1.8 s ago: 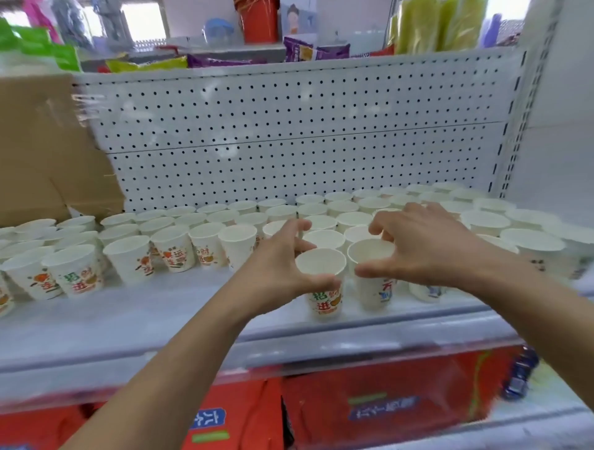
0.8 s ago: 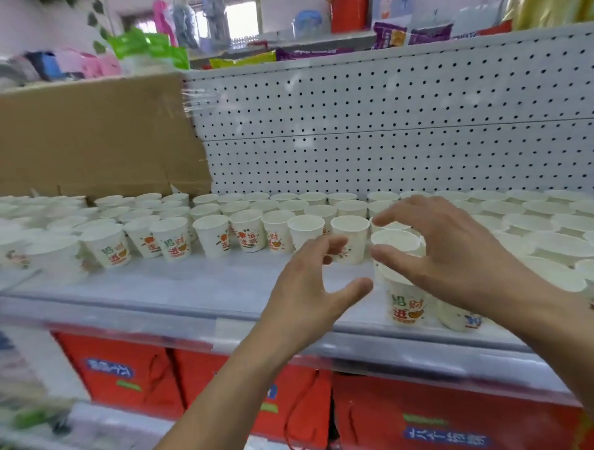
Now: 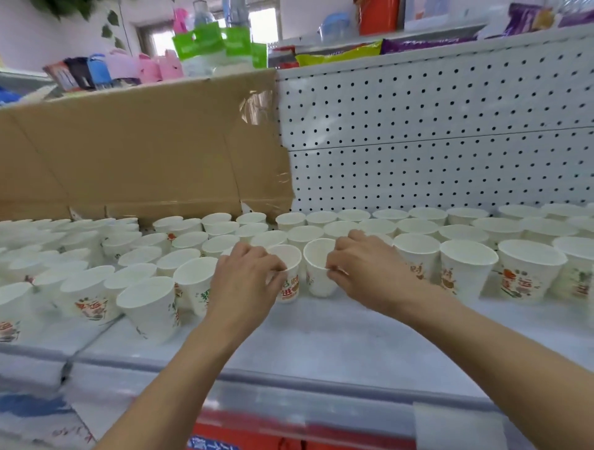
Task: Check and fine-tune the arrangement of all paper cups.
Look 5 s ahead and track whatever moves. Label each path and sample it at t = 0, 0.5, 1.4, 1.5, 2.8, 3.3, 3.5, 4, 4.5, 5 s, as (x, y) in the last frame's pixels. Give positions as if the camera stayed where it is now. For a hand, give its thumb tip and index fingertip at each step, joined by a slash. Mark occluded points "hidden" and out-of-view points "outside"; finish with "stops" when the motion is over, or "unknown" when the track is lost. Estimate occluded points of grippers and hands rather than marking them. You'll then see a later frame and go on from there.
white printed paper cup: (285, 272) (301, 301) (455, 307) (432, 307) (397, 304) (397, 304) (397, 304) (397, 304) (397, 304) hidden
white printed paper cup: (321, 266) (357, 300) (532, 313) (543, 303) stops
white printed paper cup: hidden hidden hidden hidden (474, 235) (477, 234) (477, 237) (464, 255) stops
white printed paper cup: hidden hidden hidden hidden hidden hidden hidden (441, 211) (428, 227) (411, 248)
white printed paper cup: hidden hidden hidden hidden (471, 214) (471, 214) (471, 212) (478, 209) (484, 198) (484, 198)
white printed paper cup: hidden hidden hidden hidden (435, 213) (435, 213) (435, 213) (435, 213) (428, 219) (435, 225)
left hand: (287, 271)/(285, 270) (328, 300)/(308, 257) (498, 315)/(479, 263) (471, 311)/(460, 263) (433, 213)/(442, 216) (484, 232)/(480, 232) (483, 239)/(478, 244) (470, 231)/(465, 235) (438, 233)/(420, 244) (388, 198)/(393, 204)
right hand: (326, 265)/(332, 269) (345, 301)/(337, 262) (535, 305)/(538, 257) (525, 272)/(522, 240) (547, 209)/(541, 217) (482, 199)/(477, 207) (460, 211)/(476, 214) (464, 219)/(483, 222) (431, 220)/(431, 219) (416, 209)/(418, 210)

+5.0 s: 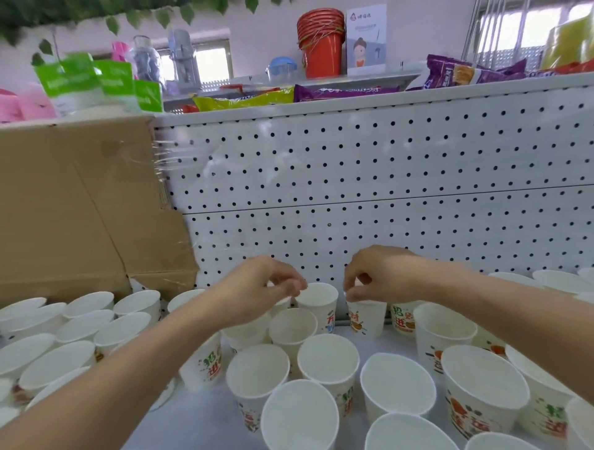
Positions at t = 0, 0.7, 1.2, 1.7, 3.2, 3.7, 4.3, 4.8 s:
white printed paper cup: (317, 304) (326, 310) (334, 307) (333, 307) (328, 307) stops
left hand: (302, 283)/(311, 289) (329, 321)/(326, 300) (335, 310)/(337, 302) (337, 303)/(340, 302) (234, 309)/(236, 308) (228, 308)/(240, 306) (351, 339)/(356, 323) (345, 385)/(356, 334)
right hand: (342, 293)/(346, 291) (370, 296)/(355, 298) (373, 308)/(374, 304) (374, 280)/(383, 285) (257, 313)/(278, 309) (274, 310)/(278, 308) (419, 314)/(402, 298) (397, 381)/(371, 342)

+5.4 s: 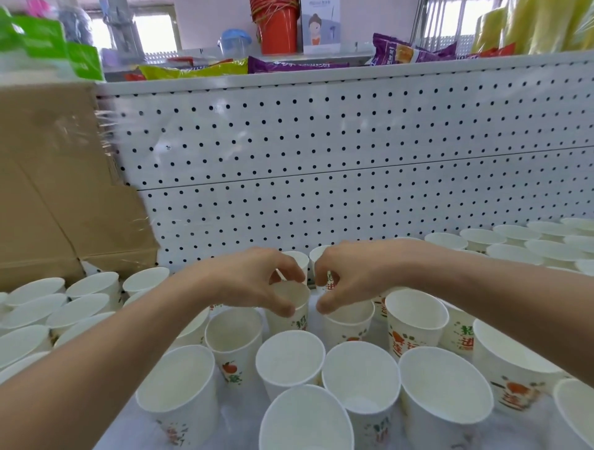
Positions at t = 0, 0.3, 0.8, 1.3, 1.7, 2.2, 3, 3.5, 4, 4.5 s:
white printed paper cup: (348, 320) (342, 318) (340, 296) (340, 294) (340, 305) stops
white printed paper cup: (288, 306) (285, 304) (295, 301) (298, 299) (293, 307) stops
white printed paper cup: (234, 343) (234, 343) (234, 343) (234, 343) (234, 343) (233, 341) (248, 310) (247, 315) (246, 308) (246, 308)
white printed paper cup: (186, 326) (186, 326) (186, 326) (186, 326) (186, 326) (193, 319) (205, 312) (199, 312) stops
white printed paper cup: hidden hidden hidden hidden hidden hidden hidden (146, 319) (126, 313) (157, 296)
left hand: (298, 311)/(307, 279) (303, 306)/(290, 269) (306, 306)/(297, 274) (296, 300)/(303, 274) (265, 279)/(269, 264) (190, 331)/(191, 329) (182, 312)/(195, 310) (147, 305)/(151, 297) (118, 306)/(132, 299) (109, 287)/(159, 275)
right hand: (319, 308)/(327, 291) (331, 316)/(330, 294) (336, 295)/(343, 297) (338, 294)/(343, 296) (305, 290)/(304, 290) (230, 331)/(237, 334) (257, 296)/(257, 305) (221, 300)/(223, 300) (186, 279)/(188, 283) (186, 286)/(188, 294)

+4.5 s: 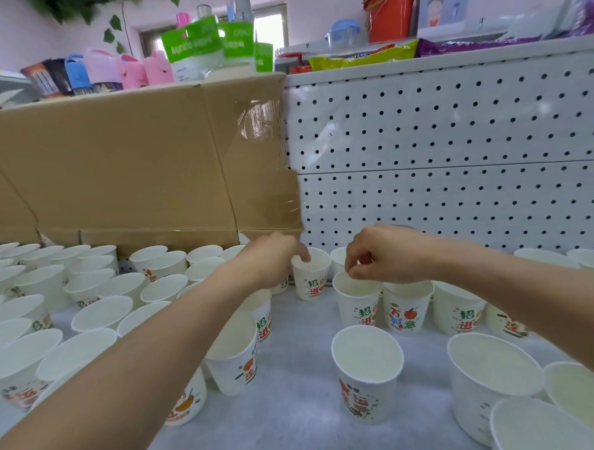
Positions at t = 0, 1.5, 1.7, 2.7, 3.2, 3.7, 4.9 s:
white printed paper cup: (543, 427) (543, 427) (543, 427) (543, 427) (543, 427) (543, 427) (461, 439)
white printed paper cup: (571, 390) (571, 390) outside (574, 370) (589, 363) (586, 363) hidden
white printed paper cup: (492, 380) hidden (538, 400) (497, 357) (518, 370) (518, 370) hidden
left hand: (273, 258)/(308, 254) outside outside (503, 361)/(490, 302) (555, 337)/(539, 300) (572, 349)/(581, 343) (416, 371)/(387, 329)
right hand: (349, 268)/(349, 276) outside outside (568, 370)/(520, 302) outside outside outside/(414, 387)

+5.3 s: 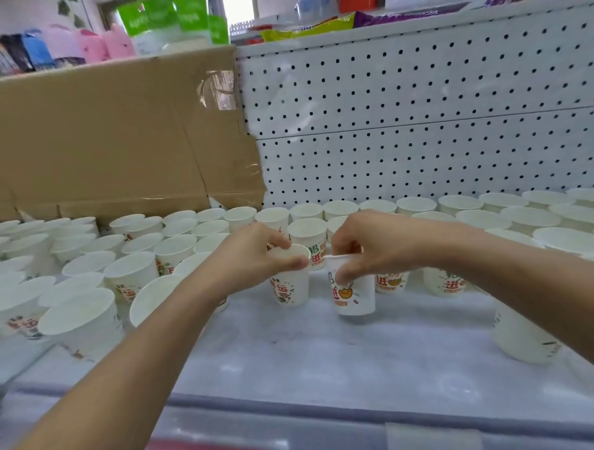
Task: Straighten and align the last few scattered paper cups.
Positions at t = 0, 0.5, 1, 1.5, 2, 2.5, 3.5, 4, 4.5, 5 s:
white printed paper cup: (351, 283) (346, 277) (339, 268) (338, 266) (343, 261) stops
white printed paper cup: (527, 329) (527, 329) (527, 329) (527, 329) (527, 329) (527, 329) (550, 302) (538, 297) (543, 284) (543, 284)
white printed paper cup: (154, 302) (154, 302) (154, 302) (154, 302) (154, 302) (154, 302) (154, 302) (154, 302) (154, 302) (178, 302)
left hand: (310, 258)/(292, 242) (309, 279)/(293, 231) (301, 279)/(295, 247) (296, 275)/(290, 239) (314, 264)/(300, 223) (563, 334)/(542, 271) (572, 295)/(567, 284) (555, 294)/(559, 287) (402, 333)/(386, 283) (177, 334)/(177, 318)
right hand: (334, 278)/(349, 269) (344, 271)/(335, 257) (349, 266)/(338, 257) (351, 263)/(340, 255) (354, 266)/(347, 237) outside outside outside (443, 317)/(421, 256) (207, 287)/(188, 276)

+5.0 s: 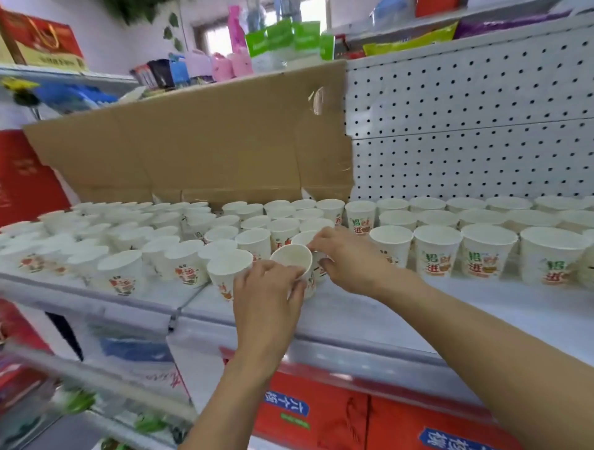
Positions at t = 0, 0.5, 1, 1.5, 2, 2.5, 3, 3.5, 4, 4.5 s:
white printed paper cup: (293, 267) (449, 290) (477, 294) (518, 284) (530, 283) (452, 280) (452, 280) (452, 280) hidden hidden
white printed paper cup: (314, 253) (512, 298) (542, 300) (563, 290) (565, 288) outside stops
white printed paper cup: (230, 273) (230, 273) (230, 273) (230, 273) (230, 273) (230, 273) (233, 274) (363, 282) (429, 287) (434, 283)
white printed paper cup: hidden (219, 249) (219, 249) (219, 249) (219, 249) (219, 249) (215, 255) (297, 280) (367, 279) (372, 275)
left hand: (302, 288)/(302, 276) (447, 291)/(444, 291) (507, 292)/(460, 243) (516, 278)/(506, 277) (529, 270)/(514, 260) (439, 269)/(426, 237) (198, 264)/(208, 243) (288, 275)/(297, 275) (380, 262)/(368, 238) (385, 266)/(376, 221)
right hand: (321, 257)/(304, 247) (516, 283)/(505, 280) (549, 276)/(548, 233) (547, 270)/(569, 237) (559, 264)/(576, 233) (447, 263)/(442, 233) (207, 276)/(234, 226) (345, 278)/(352, 229) (412, 282)/(415, 238) (425, 273)/(426, 273)

